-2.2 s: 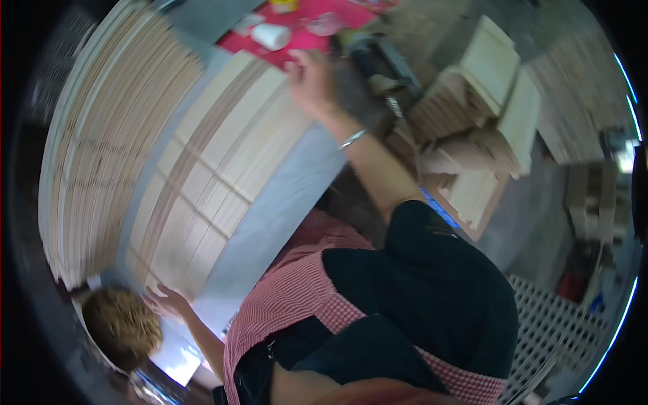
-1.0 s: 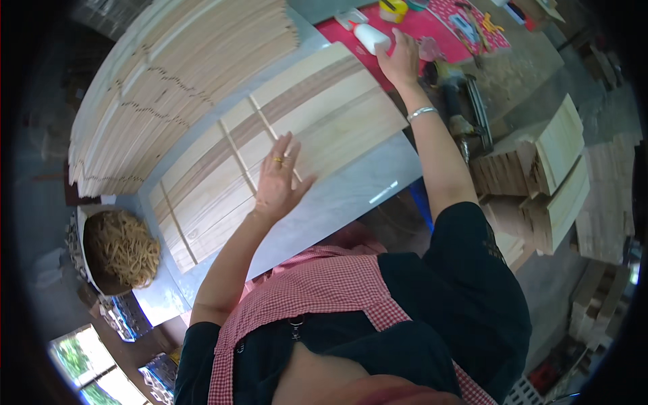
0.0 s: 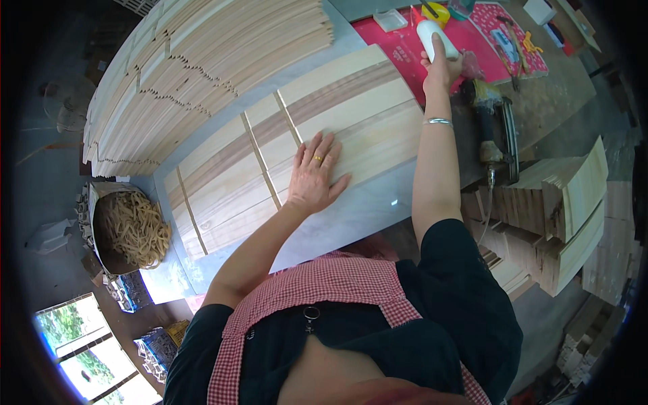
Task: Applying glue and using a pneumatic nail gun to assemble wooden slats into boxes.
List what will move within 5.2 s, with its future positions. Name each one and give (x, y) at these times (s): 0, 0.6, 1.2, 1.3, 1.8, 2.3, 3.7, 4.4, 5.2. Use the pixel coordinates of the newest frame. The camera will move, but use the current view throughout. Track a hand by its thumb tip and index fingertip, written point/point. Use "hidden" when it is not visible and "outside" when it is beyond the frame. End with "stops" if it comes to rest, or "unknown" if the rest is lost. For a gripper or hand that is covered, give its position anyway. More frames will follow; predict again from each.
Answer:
white glue bottle with red nozzle: (433, 38) (419, 64) (345, 114) (346, 119) (343, 155) (287, 207) (275, 189) (299, 235) (364, 199)
pneumatic nail gun: (492, 125) (492, 125) (490, 120) (491, 115) (504, 116) stops
left hand: (347, 177)/(337, 145) (371, 117)/(355, 97) (359, 112)/(353, 103) (360, 116)/(353, 104) (360, 159)/(348, 140) (303, 206)/(284, 176) (291, 192)/(279, 166) (319, 234)/(300, 210) (379, 213)/(357, 184)
right hand: (435, 39)/(443, 47) (432, 70)/(429, 73) (476, 135)/(489, 124) (479, 128)/(494, 116) (480, 151)/(485, 144) (381, 258)/(383, 257) (382, 266)/(388, 267) (401, 230)/(406, 224) (350, 221)/(364, 187)

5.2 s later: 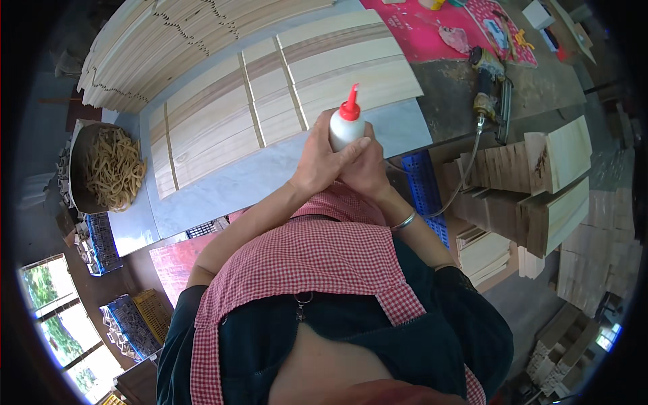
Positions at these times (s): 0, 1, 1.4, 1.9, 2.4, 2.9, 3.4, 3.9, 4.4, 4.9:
white glue bottle with red nozzle: (347, 128) (415, 25) (410, 19) (410, 19) (410, 19) (414, 19) (348, 30) (342, 39) (348, 38) (347, 32)
crumpled pink rag: (454, 38) (454, 38) (454, 38) (454, 38) (454, 38) (454, 38) (454, 38) (413, 18) (398, 30) (440, 33)
left hand: (361, 143)/(342, 117) (306, 119)/(296, 96) (296, 60)/(284, 39) (294, 60)/(281, 42) (292, 63)/(278, 45) (308, 77)/(296, 54) (358, 34)/(358, 40) (358, 63)/(341, 47) (349, 54)/(340, 34) (359, 36)/(357, 37)
right hand: (330, 153)/(348, 122) (408, 28)/(422, 31) (410, 68)/(415, 59) (402, 73)/(403, 63) (417, 55)/(423, 45) (407, 29)/(424, 22) (372, 39)/(383, 30) (407, 13)/(404, 11) (395, 19)/(396, 17) (376, 39)/(381, 34)

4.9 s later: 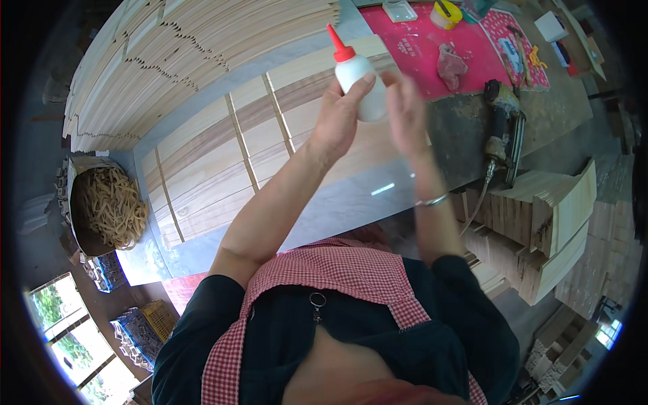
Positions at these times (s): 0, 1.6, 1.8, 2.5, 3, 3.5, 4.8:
white glue bottle with red nozzle: (358, 83) (427, 55) (427, 51) (437, 71) (454, 105) (468, 142) (436, 73)
right hand: (390, 83)/(393, 69) (429, 47)/(439, 53) (428, 43)/(438, 51) (440, 66)/(446, 69) (457, 98)/(462, 101) (469, 133)/(475, 132) (436, 61)/(445, 68)

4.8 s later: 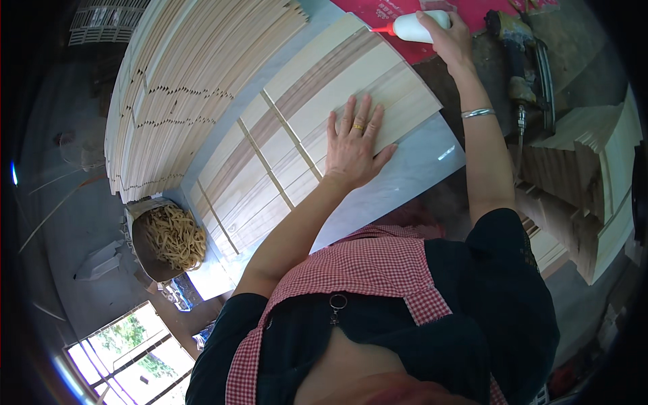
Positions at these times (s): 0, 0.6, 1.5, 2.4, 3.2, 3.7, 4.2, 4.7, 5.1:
white glue bottle with red nozzle: (418, 26) (453, 57) (493, 109) (476, 90) (280, 88) (344, 165) (333, 171) (252, 114) (284, 159)
right hand: (416, 15)/(434, 17) (453, 42)/(465, 45) (496, 94)/(502, 90) (486, 77)/(488, 79) (285, 76)/(313, 59) (357, 151)/(381, 132) (342, 145)/(361, 131) (259, 97)/(283, 84) (293, 140)/(316, 120)

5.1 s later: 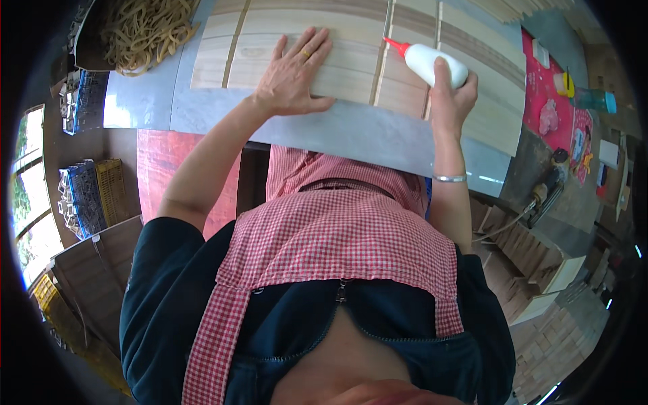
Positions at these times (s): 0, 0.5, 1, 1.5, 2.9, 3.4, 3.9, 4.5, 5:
white glue bottle with red nozzle: (432, 65) (426, 123) outside outside (503, 76) (546, 77) (545, 84) stops
grooved wooden slat: (387, 94) (387, 94) (387, 94) (387, 94) (387, 94) (387, 94) (389, 78) (396, 64) (399, 65)
left hand: (327, 96)/(329, 41) (325, 86)/(327, 35) (244, 9)/outside (237, 5)/outside (183, 46)/(182, 35) (238, 86)/(229, 41) (272, 78)/(270, 37) (220, 91)/(213, 44) (220, 62)/(225, 42)
right hand: (439, 60)/(452, 68) (438, 117)/(443, 116) outside outside (506, 87)/(518, 91) (514, 84)/(536, 72) (462, 124)/(473, 94) (481, 108)/(489, 93) (501, 108)/(505, 106)

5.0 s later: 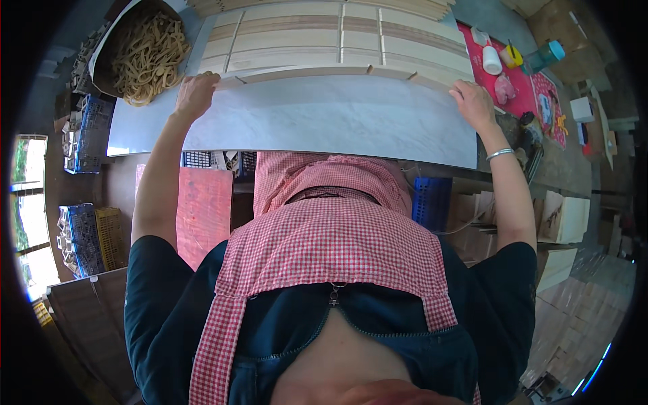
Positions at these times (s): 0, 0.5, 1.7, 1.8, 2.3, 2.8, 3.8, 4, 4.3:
grooved wooden slat: (354, 71) (379, 43) (338, 99) (336, 97) (336, 99) (324, 95) (318, 107) (319, 108) (312, 94)
tan rubber band: hidden hidden hidden hidden hidden hidden (178, 79) (176, 92) (232, 30)
left hand: (213, 92)/(217, 76) (251, 102)/(246, 98) (302, 84)/(299, 72) (302, 81)/(297, 67) (300, 103)/(295, 73) (292, 124)/(295, 70) (310, 128)/(313, 99) (311, 127)/(315, 101) (303, 122)/(298, 78)
right hand: (456, 92)/(460, 89) (457, 72)/(461, 72) (355, 133)/(363, 129) (356, 128)/(363, 124) (359, 127)/(365, 122) (305, 127)/(284, 112) (189, 82)/(188, 78) (188, 86)/(189, 81) (237, 12)/(236, 14)

